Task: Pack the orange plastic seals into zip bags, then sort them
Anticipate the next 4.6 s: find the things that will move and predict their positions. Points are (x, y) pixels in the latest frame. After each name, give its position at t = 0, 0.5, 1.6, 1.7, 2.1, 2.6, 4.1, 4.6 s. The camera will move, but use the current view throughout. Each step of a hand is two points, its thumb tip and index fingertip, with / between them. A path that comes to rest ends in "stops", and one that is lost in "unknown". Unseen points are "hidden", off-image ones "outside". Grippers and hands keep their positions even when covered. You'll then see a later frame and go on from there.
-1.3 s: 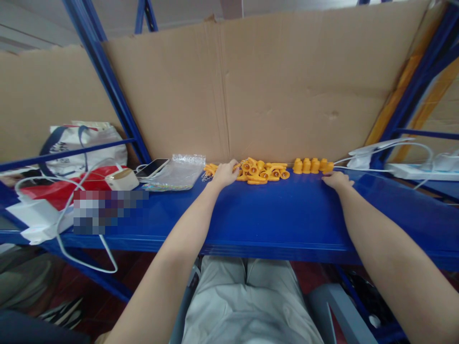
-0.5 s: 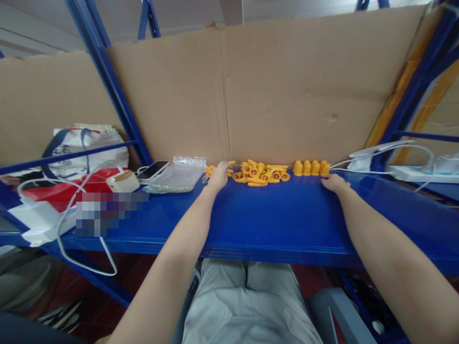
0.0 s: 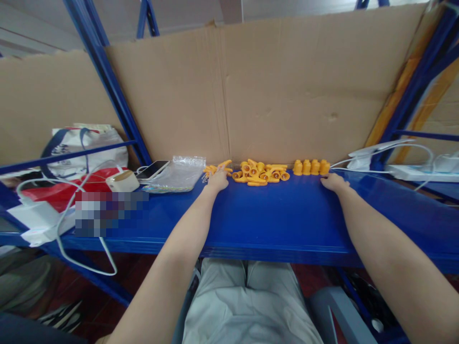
orange T-shaped plastic stem: hidden hidden (233, 166) (233, 167) (233, 163) (248, 159) (252, 164) (241, 170)
orange plastic cap: hidden hidden (238, 168) (237, 167) (235, 163) (252, 160) (265, 169) (287, 163)
left hand: (224, 179)/(230, 174) (228, 178)/(233, 171) (231, 167)/(233, 164) (231, 165)/(233, 162) (228, 160)/(233, 157) (245, 158)/(249, 156) (257, 171)/(257, 175) (245, 168)/(243, 172)
right hand: (320, 178)/(319, 176) (320, 178)/(320, 177) (311, 175)/(312, 170) unknown

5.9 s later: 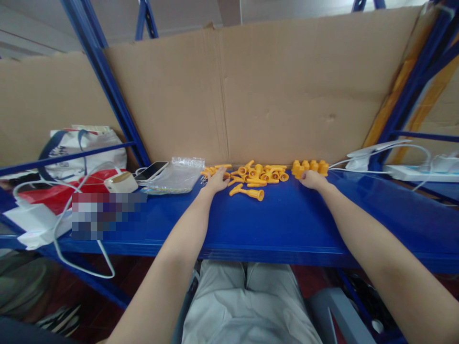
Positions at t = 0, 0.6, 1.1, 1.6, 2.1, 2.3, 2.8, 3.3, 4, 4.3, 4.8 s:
orange T-shaped plastic stem: (239, 189) (239, 189) (239, 189) (239, 189) (244, 184) (251, 169) (251, 171) (252, 170) (251, 174) stops
orange plastic cap: (257, 195) (257, 195) (257, 195) (257, 195) (259, 184) (263, 170) (263, 172) (264, 169) (263, 174) stops
left hand: (227, 179)/(229, 168) (219, 175)/(222, 170) (221, 175)/(220, 168) (231, 182)/(234, 181) (236, 172)/(239, 174) (249, 169)/(252, 164) (253, 173)/(257, 172) (254, 173)/(255, 175) (252, 177)/(252, 179) stops
right hand: (300, 178)/(298, 179) (299, 179)/(297, 179) (298, 179)/(297, 179) (270, 171)/(273, 177) (257, 187)/(256, 182) (264, 174)/(262, 168) (261, 174)/(259, 171) (262, 170)/(258, 170) (261, 175)/(258, 173) (261, 174)/(259, 173) (263, 178)/(259, 175)

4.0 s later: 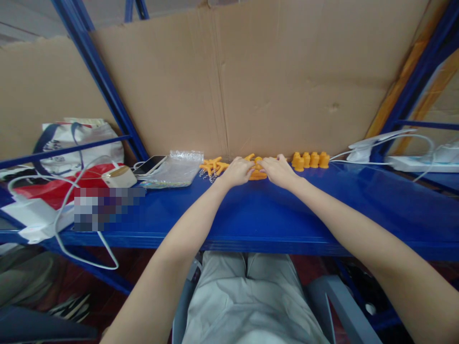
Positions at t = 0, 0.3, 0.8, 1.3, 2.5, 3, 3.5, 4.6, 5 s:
orange T-shaped plastic stem: (251, 166) (251, 166) (251, 169) (251, 170) (237, 165) (235, 162) (225, 153) (225, 162) hidden
orange plastic cap: (263, 166) (263, 166) (263, 168) (262, 170) (316, 168) (310, 167) stops
left hand: (251, 169)/(252, 172) (252, 170)/(252, 172) (253, 171)/(253, 173) (253, 172)/(253, 175) (241, 166)/(241, 166) (239, 163)/(239, 164) (226, 162)/(234, 161) (229, 170)/(231, 169) (236, 174)/(242, 165)
right hand: (260, 168)/(258, 166) (261, 166)/(259, 166) (263, 170)/(259, 167) (262, 173)/(261, 171) (310, 166)/(316, 163) (312, 169)/(312, 168) (308, 170)/(305, 169) stops

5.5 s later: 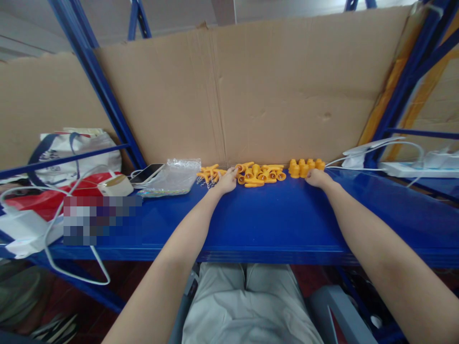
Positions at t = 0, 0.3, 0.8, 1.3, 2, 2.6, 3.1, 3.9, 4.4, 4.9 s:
orange T-shaped plastic stem: (237, 171) (240, 167) (242, 162) (248, 151) (250, 166) (253, 173) stops
orange plastic cap: (240, 168) (243, 162) (245, 152) (264, 156) (262, 169) stops
left hand: (233, 179)/(239, 169) (234, 174)/(242, 161) (235, 166)/(244, 148) (257, 173)/(269, 156) (250, 172)/(259, 166) (248, 176)/(255, 173) (251, 177)/(257, 176) stops
right hand: (305, 176)/(304, 176) (300, 172)/(301, 166) (256, 169)/(255, 174) (266, 150)/(259, 164) (260, 169)/(265, 171) (266, 177)/(261, 174) (262, 176)/(259, 173) (259, 175)/(258, 172) (263, 172)/(259, 168) (263, 173)/(260, 170)

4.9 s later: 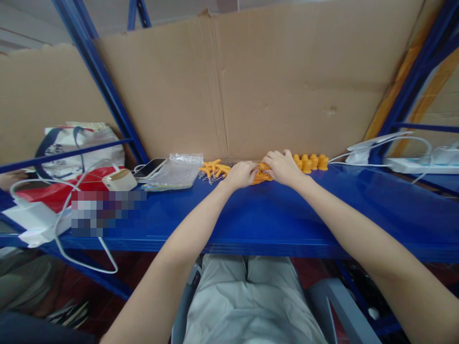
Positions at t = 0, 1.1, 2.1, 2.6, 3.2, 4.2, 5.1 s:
orange T-shaped plastic stem: (256, 168) (224, 161) (223, 163) (222, 164) hidden hidden hidden
orange plastic cap: (264, 166) (322, 167) hidden (314, 166) stops
orange T-shaped plastic stem: hidden hidden (235, 171) (239, 173) (234, 153) (243, 162) (233, 161)
orange plastic cap: hidden hidden (243, 175) (244, 173) (230, 156) (260, 168) (265, 165)
left hand: (255, 171)/(259, 172) (224, 172)/(232, 169) (225, 173)/(231, 171) (239, 175)/(244, 170) (227, 157)/(231, 154) (251, 171)/(257, 173) (251, 166)/(250, 170)
right hand: (266, 169)/(263, 165) (317, 171)/(320, 168) unknown

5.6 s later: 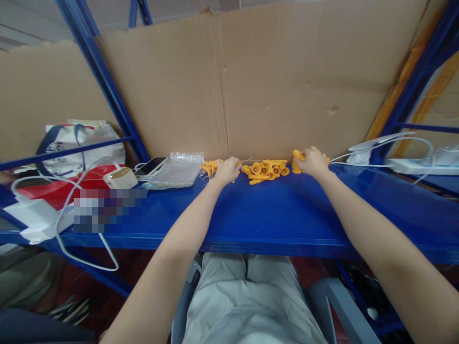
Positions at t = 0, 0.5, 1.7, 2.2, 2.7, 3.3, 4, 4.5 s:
orange T-shaped plastic stem: (236, 167) (224, 157) (225, 161) (224, 165) hidden hidden hidden hidden
orange plastic cap: (298, 155) hidden hidden hidden hidden (324, 165) stops
orange plastic seal with cap: hidden hidden (246, 170) (246, 170) (246, 170) (246, 170) (248, 172) (242, 159)
left hand: (238, 165)/(239, 166) (230, 168)/(236, 166) (232, 171)/(231, 167) (231, 174)/(236, 173) (230, 171)/(233, 172) (247, 181)/(256, 178) (246, 179)/(250, 181) (244, 172)/(252, 175)

